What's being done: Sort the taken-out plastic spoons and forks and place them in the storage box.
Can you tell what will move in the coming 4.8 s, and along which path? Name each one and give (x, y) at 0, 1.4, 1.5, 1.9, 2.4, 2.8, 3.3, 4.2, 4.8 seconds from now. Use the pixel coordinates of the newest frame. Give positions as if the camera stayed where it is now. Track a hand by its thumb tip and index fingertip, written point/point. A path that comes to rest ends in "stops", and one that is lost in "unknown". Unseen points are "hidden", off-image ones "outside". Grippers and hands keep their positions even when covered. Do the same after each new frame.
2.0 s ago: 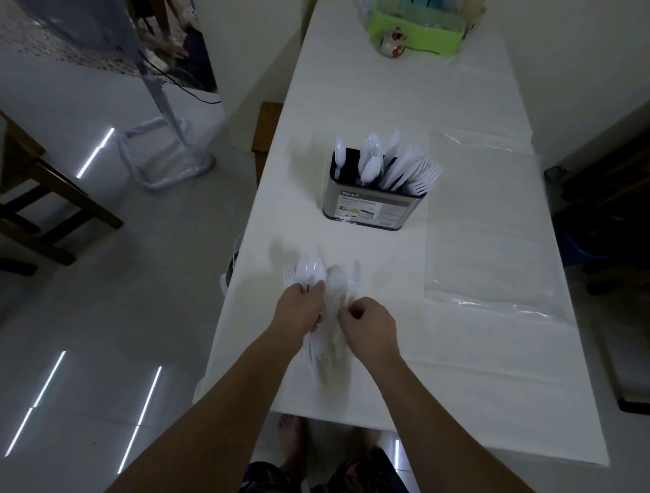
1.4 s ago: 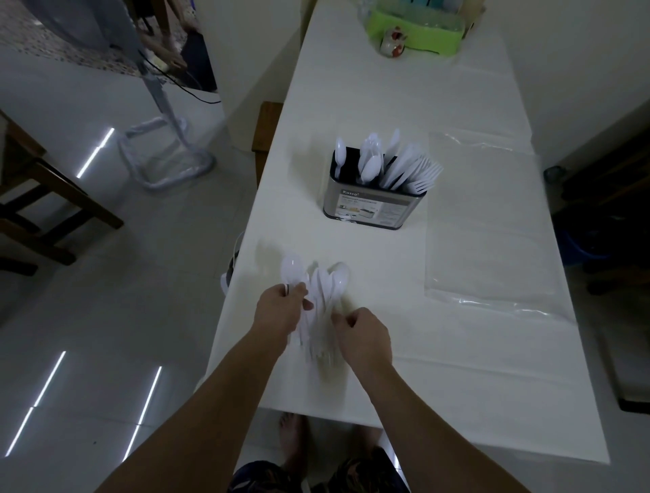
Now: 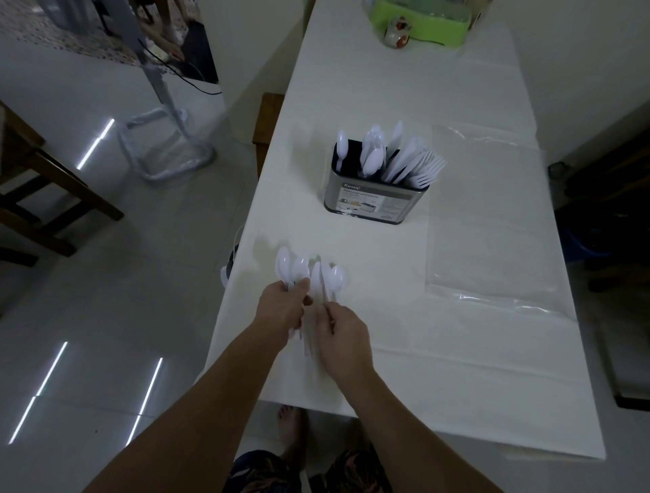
bunch of white plastic spoons: (290, 274) (275, 275) (275, 275) (273, 276) (242, 288) (246, 292) (266, 289) (320, 303) (344, 278)
left hand: (304, 281)/(308, 298) (287, 279)/(291, 293) (286, 279)/(291, 294) (288, 276)/(292, 295) (266, 290)/(267, 298) (264, 298)/(264, 303) (281, 294)/(282, 304) (342, 311)/(334, 323) (353, 289)/(349, 285)
right hand: (322, 309)/(316, 318) (345, 321)/(344, 337) (351, 320)/(350, 334) (296, 307)/(292, 312) (306, 322)/(320, 319) (314, 320)/(323, 323) (312, 321)/(310, 328) (324, 255)/(330, 241) (351, 248)/(353, 236)

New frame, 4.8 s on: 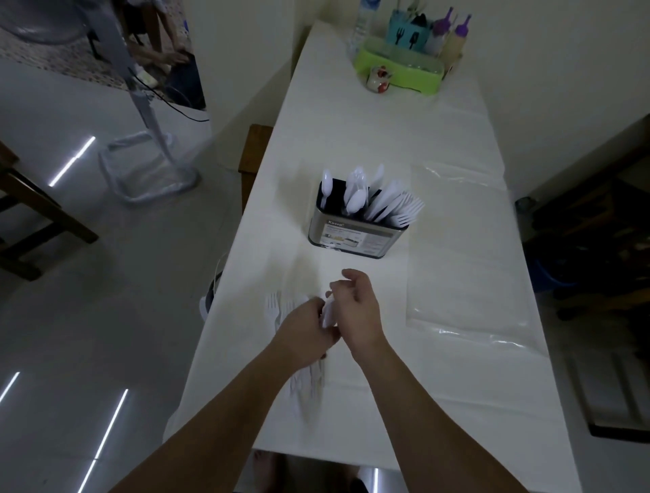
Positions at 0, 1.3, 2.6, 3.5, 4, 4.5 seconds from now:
bunch of white plastic spoons: (327, 315) (328, 323) (348, 253) (347, 179) (329, 187) (331, 183)
left hand: (336, 327)/(332, 322) (357, 325)/(362, 321) (311, 240)/(317, 259) (316, 230)/(318, 199) (317, 232)/(319, 199) (292, 233)/(297, 202)
right hand: (335, 286)/(336, 273) (339, 297)/(332, 295) (363, 233)/(360, 228) (352, 154)/(351, 152) (330, 189)/(337, 180) (319, 186)/(338, 164)

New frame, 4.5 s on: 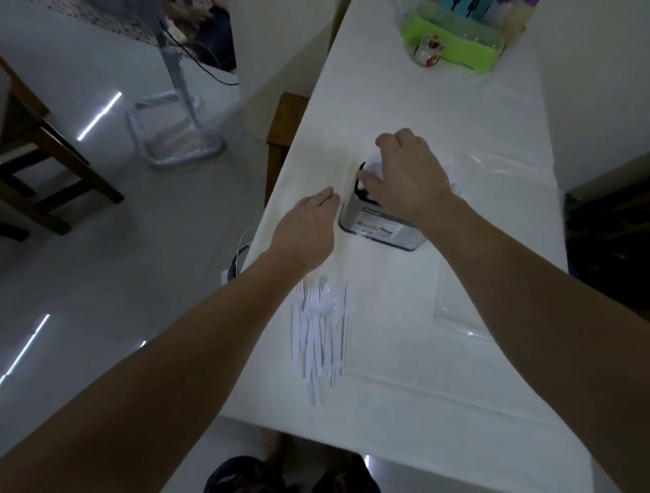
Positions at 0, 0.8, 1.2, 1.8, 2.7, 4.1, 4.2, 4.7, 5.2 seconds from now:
small bunch of white plastic spoons: (323, 311) (323, 311) (330, 311) (318, 319) (271, 308) (281, 317) (285, 319) (282, 313) (332, 308)
left hand: (326, 219)/(334, 186) (301, 330)/(294, 327) (302, 339)/(295, 337) (308, 329)/(314, 328) (275, 315)/(283, 331) (282, 335)/(281, 345) (286, 336)/(283, 347) (280, 325)/(290, 330) (338, 307)/(339, 325)
right hand: (362, 171)/(384, 147) (332, 303)/(338, 309) (340, 300)/(340, 314) (338, 322)/(334, 335) (326, 343)/(332, 345) (345, 344)/(353, 349) (340, 345)/(348, 351) (330, 331)/(335, 335) (346, 295)/(334, 282)

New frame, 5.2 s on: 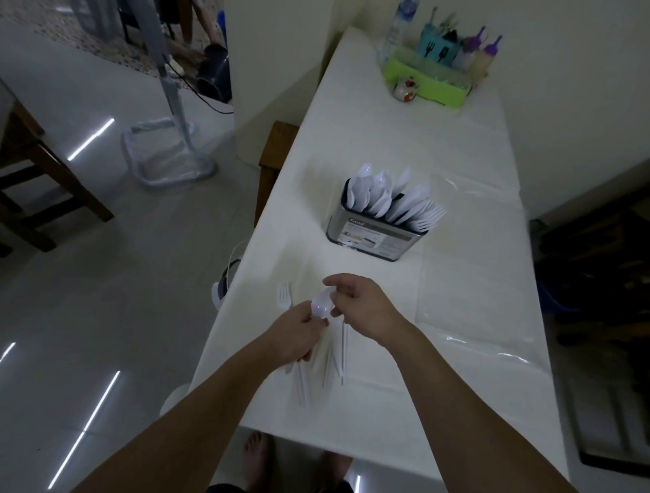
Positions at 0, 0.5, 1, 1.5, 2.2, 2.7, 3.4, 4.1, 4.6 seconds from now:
small bunch of white plastic spoons: (321, 307) (367, 260) (384, 180) (356, 200) hidden hidden hidden hidden hidden
bunch of white plastic forks: hidden hidden (316, 314) (316, 314) (316, 314) (281, 302) (283, 322) (295, 314) (259, 306)
white plastic knife: hidden hidden (301, 365) (301, 365) (301, 365) hidden hidden hidden (287, 334)
left hand: (326, 306)/(327, 323) (358, 268)/(357, 265) (347, 227)/(356, 192) (308, 226)/(320, 205) (275, 322)/(271, 335) (290, 311)/(280, 323) (284, 321)/(285, 336) (295, 316)/(298, 331) (266, 302)/(272, 318)
right hand: (333, 294)/(323, 284) (382, 245)/(376, 248) (405, 162)/(397, 162) (366, 197)/(367, 195) (301, 326)/(310, 345) (299, 326)/(300, 347) (286, 337)/(278, 340) (330, 331)/(332, 345) (284, 353)/(285, 358)

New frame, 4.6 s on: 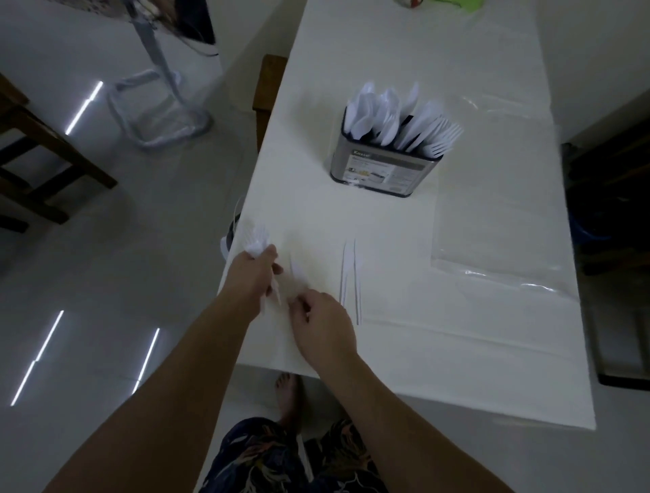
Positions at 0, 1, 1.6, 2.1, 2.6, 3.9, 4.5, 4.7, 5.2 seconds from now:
bunch of white plastic forks: (259, 250) (264, 266) (347, 255) (402, 213) (456, 163) (462, 118) (470, 114) stops
white plastic knife: (298, 280) (321, 272) (350, 298) stops
left hand: (271, 249)/(280, 265) (289, 265)/(286, 276) (350, 271)/(349, 270) (397, 239)/(405, 227) (420, 193)/(406, 204) (391, 198)/(402, 165) (393, 197)/(405, 162) (397, 195)/(409, 161) (415, 184)/(412, 161)
right hand: (294, 297)/(296, 303) (327, 289)/(331, 303) (339, 246)/(346, 245) (392, 223)/(389, 205) (466, 163)/(461, 151) (465, 116)/(459, 109) (486, 88)/(483, 85) (493, 80)/(488, 86) (506, 78)/(493, 87)

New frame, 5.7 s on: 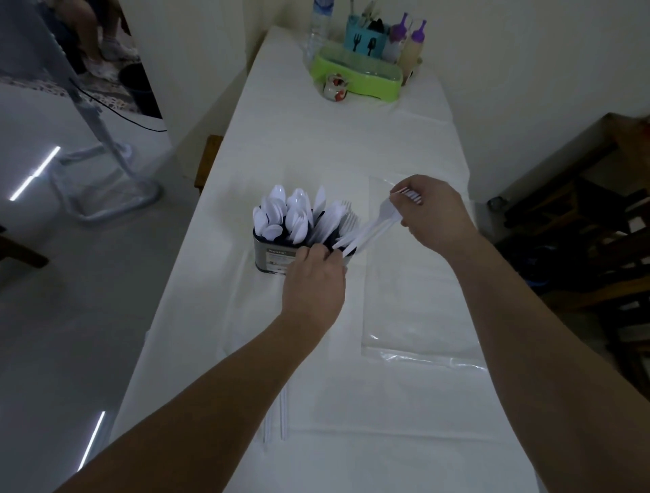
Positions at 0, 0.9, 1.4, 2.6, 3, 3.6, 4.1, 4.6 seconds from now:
bunch of white plastic forks: (376, 226) (383, 211) (371, 210) (349, 217) stops
white plastic fork: hidden hidden hidden hidden (346, 235) (348, 213) (352, 216) (343, 233)
left hand: (337, 264)/(332, 268) (348, 237)/(346, 251) (349, 244)/(346, 248) (353, 245)/(345, 252) (333, 251)/(333, 253) (343, 228)/(344, 229) (341, 235)/(344, 236) (317, 241)/(328, 241)
right hand: (398, 195)/(392, 198) (387, 177)/(389, 182) (363, 178)/(363, 184) (348, 197)/(359, 209) (364, 180)/(362, 214) (384, 191)/(365, 221) (367, 206)/(358, 195) (353, 235)/(349, 229)

